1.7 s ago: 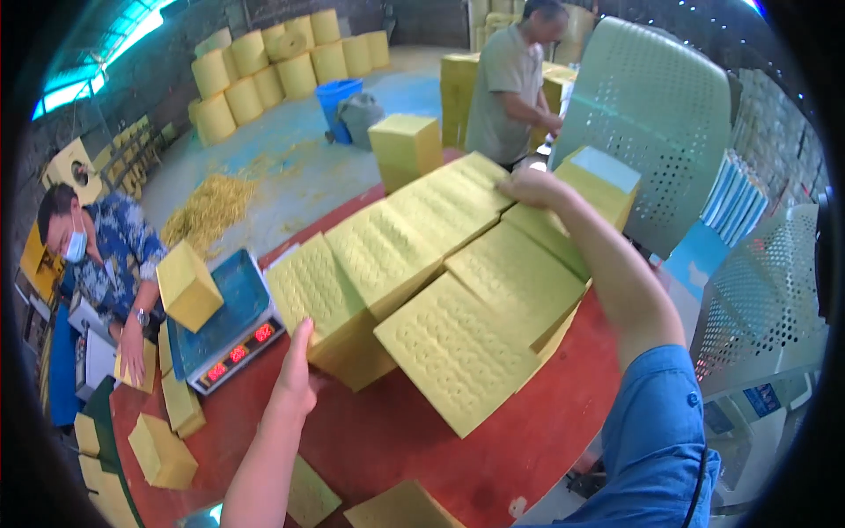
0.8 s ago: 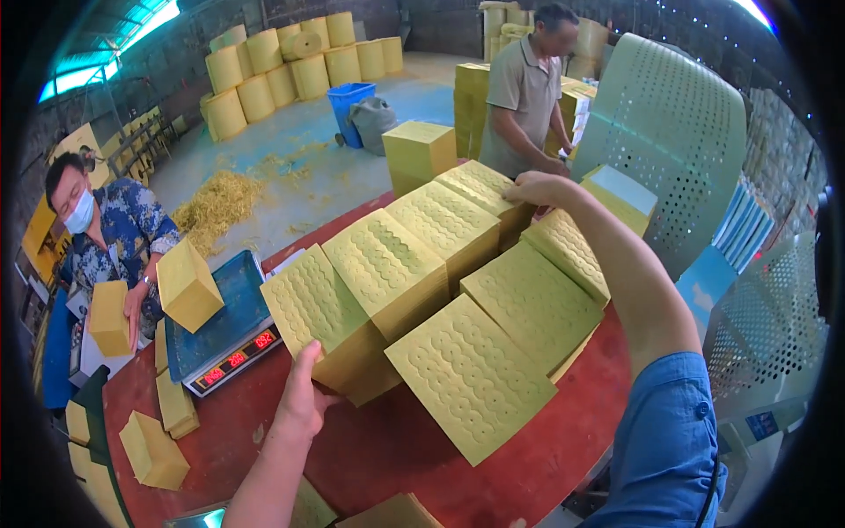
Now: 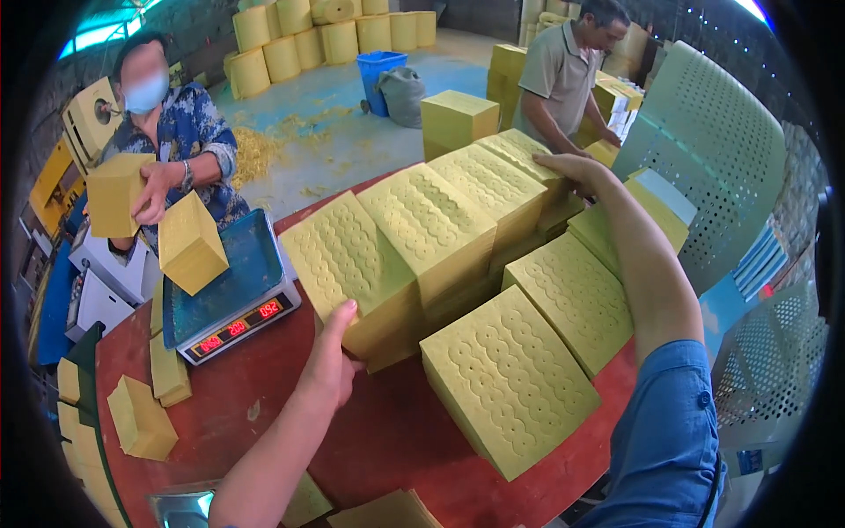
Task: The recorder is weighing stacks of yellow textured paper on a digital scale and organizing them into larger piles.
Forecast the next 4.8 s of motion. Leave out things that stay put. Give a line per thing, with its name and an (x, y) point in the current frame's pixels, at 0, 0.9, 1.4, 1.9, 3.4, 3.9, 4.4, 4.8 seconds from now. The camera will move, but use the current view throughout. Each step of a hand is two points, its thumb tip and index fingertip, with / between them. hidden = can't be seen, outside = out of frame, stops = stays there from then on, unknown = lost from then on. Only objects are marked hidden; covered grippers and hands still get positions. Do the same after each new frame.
row of yellow paper stacks: (425, 235) (441, 225) (435, 220) stops
left hand: (346, 301)/(357, 299) (357, 260)/(349, 251) (336, 305)/(310, 289) (442, 493)/(425, 436) unknown
right hand: (533, 159)/(547, 174) (554, 162)/(556, 136) (595, 446)/(581, 443) (585, 429)/(590, 411) unknown

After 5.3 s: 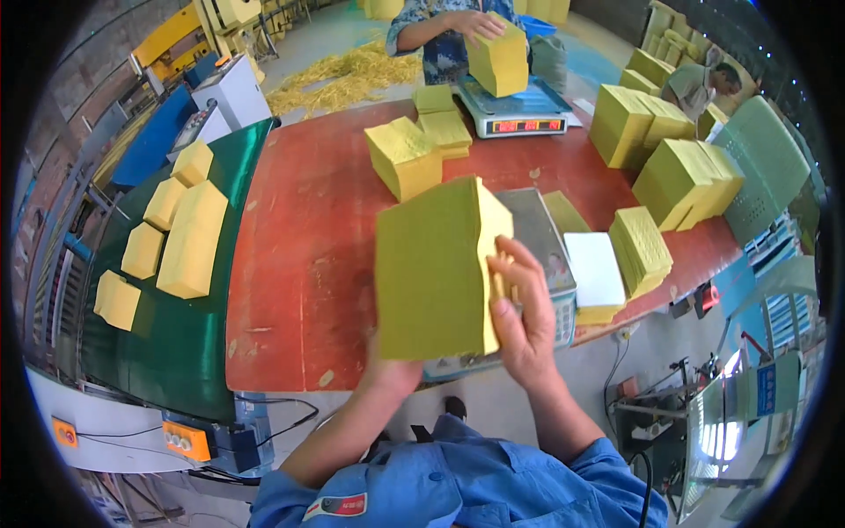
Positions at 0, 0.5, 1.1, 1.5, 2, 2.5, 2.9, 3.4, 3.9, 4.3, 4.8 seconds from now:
yellow embossed paper stack: (440, 271) (474, 227) stops
yellow embossed paper stack: (188, 261) (188, 261) (188, 261) (188, 261) (192, 268) (251, 310) (306, 339) (311, 363) (316, 381) (318, 384) (366, 279)
left hand: (394, 309)/(407, 295) (415, 281)/(422, 266) (427, 215)/(418, 185) (177, 266)/(174, 258) (182, 266)/(194, 264) (250, 304)/(267, 286) (293, 309)/(277, 275) (297, 388)/(305, 379) (298, 404)/(306, 384) (293, 408)/(306, 388) (303, 317)/(327, 282)
right hand: (493, 300)/(490, 265) (474, 237)/(474, 208) (461, 244)/(454, 213) (213, 272)/(201, 249) (197, 258)/(195, 242) (247, 282)/(245, 266) (328, 327)/(341, 319) (332, 358)/(353, 353) (343, 393)/(359, 373) (347, 405)/(362, 373) (433, 320)/(436, 250)

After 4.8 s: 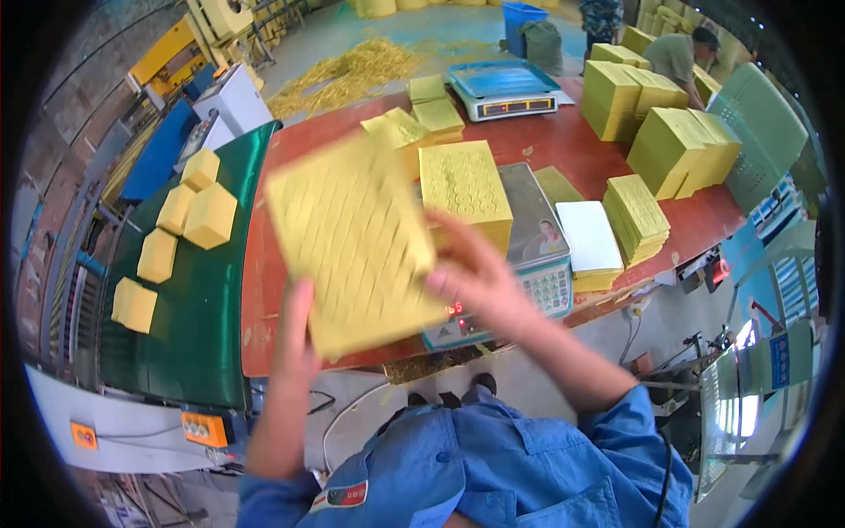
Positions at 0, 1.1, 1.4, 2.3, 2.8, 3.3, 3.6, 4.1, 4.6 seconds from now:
yellow embossed paper stack: (357, 244) (464, 150) (461, 148) stops
left hand: (303, 286)/(326, 255) (417, 125)/(437, 152) (399, 158)/(423, 160) (362, 281)/(390, 258) (394, 312)/(407, 289) (388, 280)/(403, 267) (420, 178)/(426, 149) (449, 146)/(449, 129) (438, 143)/(439, 143)
right hand: (420, 278)/(426, 219) (516, 134)/(500, 146) (529, 154)/(500, 153) (559, 262)/(533, 238) (568, 316)/(547, 288) (556, 303)/(538, 280) (552, 292)/(531, 276) (540, 288)/(523, 276) (527, 301)/(508, 288)

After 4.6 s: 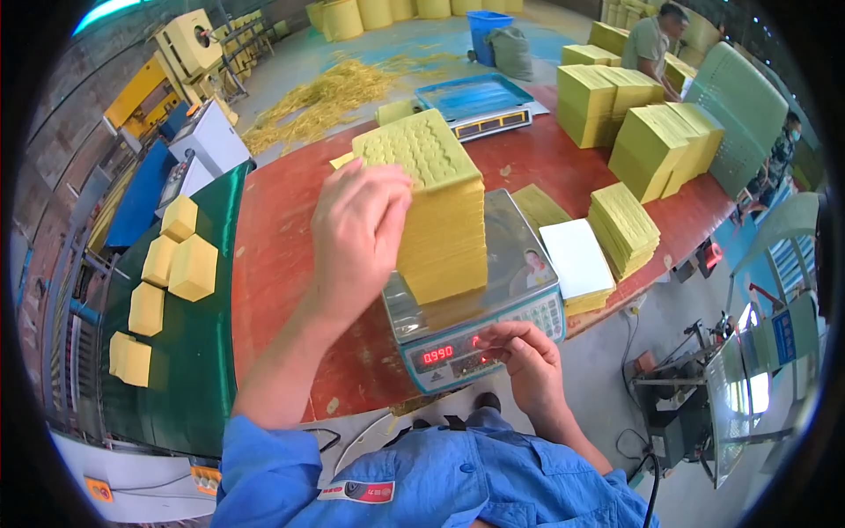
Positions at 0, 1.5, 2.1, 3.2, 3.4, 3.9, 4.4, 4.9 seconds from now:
thin bunch of yellow sheets: (416, 152) (613, 218) (627, 214) stops
thin bunch of yellow sheets: hidden hidden hidden (418, 159) (419, 155) (413, 154) (448, 247) (605, 216)
left hand: (402, 198)/(404, 198) (602, 231)/(584, 210) (568, 299)/(567, 291) (404, 215)/(399, 188) (403, 206)/(398, 190) (396, 201)/(394, 195) (431, 322)/(409, 296) (583, 242)/(582, 250)
right hand: (515, 341)/(495, 330) (637, 223)/(637, 211) (619, 280)/(620, 267) (495, 337)/(492, 326) (492, 334)/(489, 324) (492, 331)/(487, 325) (512, 276)/(497, 248) (634, 248)/(633, 226)

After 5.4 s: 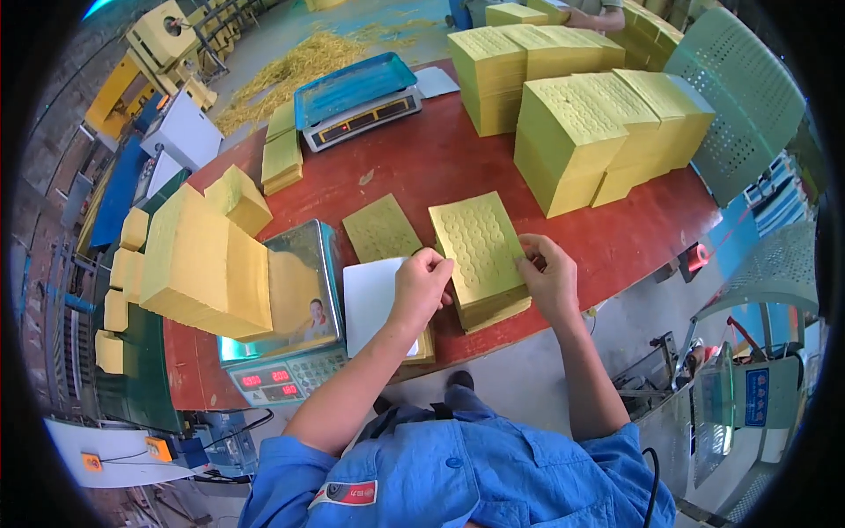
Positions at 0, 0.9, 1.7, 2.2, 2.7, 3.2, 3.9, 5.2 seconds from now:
yellow embossed paper stack: (246, 284) (246, 284) (246, 284) (249, 307) (259, 344) (271, 338) (381, 352) hidden
yellow embossed paper stack: (188, 261) (188, 261) (188, 261) (214, 246) (207, 296) (220, 292) (259, 336) (699, 230)
left hand: (454, 261)/(450, 272) (163, 395)/(163, 393) (140, 312)/(144, 302) (164, 247)/(188, 237) (166, 284)/(197, 275) (176, 278)/(212, 272) (236, 348)/(266, 309) (672, 266)/(699, 228)
right hand: (521, 263)/(523, 241) (346, 355)/(336, 348) (260, 341)/(255, 333) (262, 225)/(266, 218) (274, 305)/(288, 278) (309, 350)/(298, 350) (399, 384)/(385, 358) (625, 331)/(628, 326)

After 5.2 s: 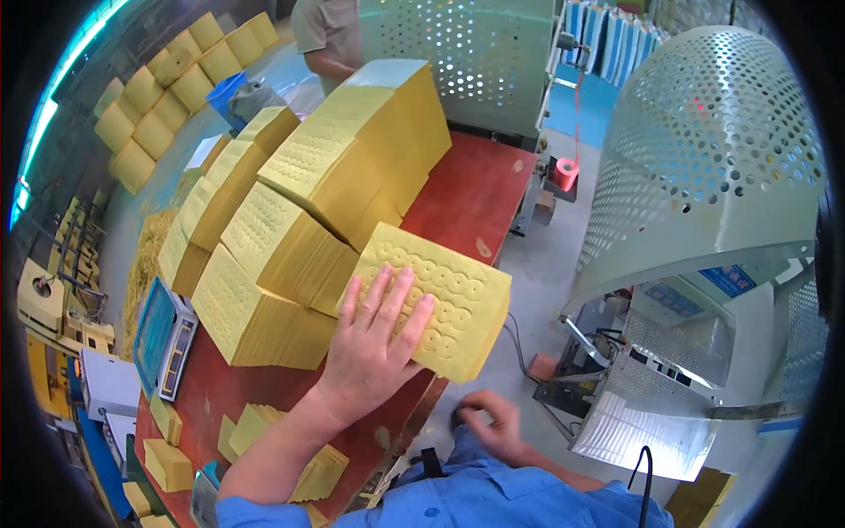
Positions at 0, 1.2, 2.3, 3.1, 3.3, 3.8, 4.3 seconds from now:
yellow embossed paper stack: (429, 301) (482, 116) hidden hidden hidden hidden hidden
left hand: (433, 357)/(428, 297) (473, 144)/(476, 92) unknown
right hand: (467, 405)/(469, 397) (467, 190)/(468, 184) outside unknown

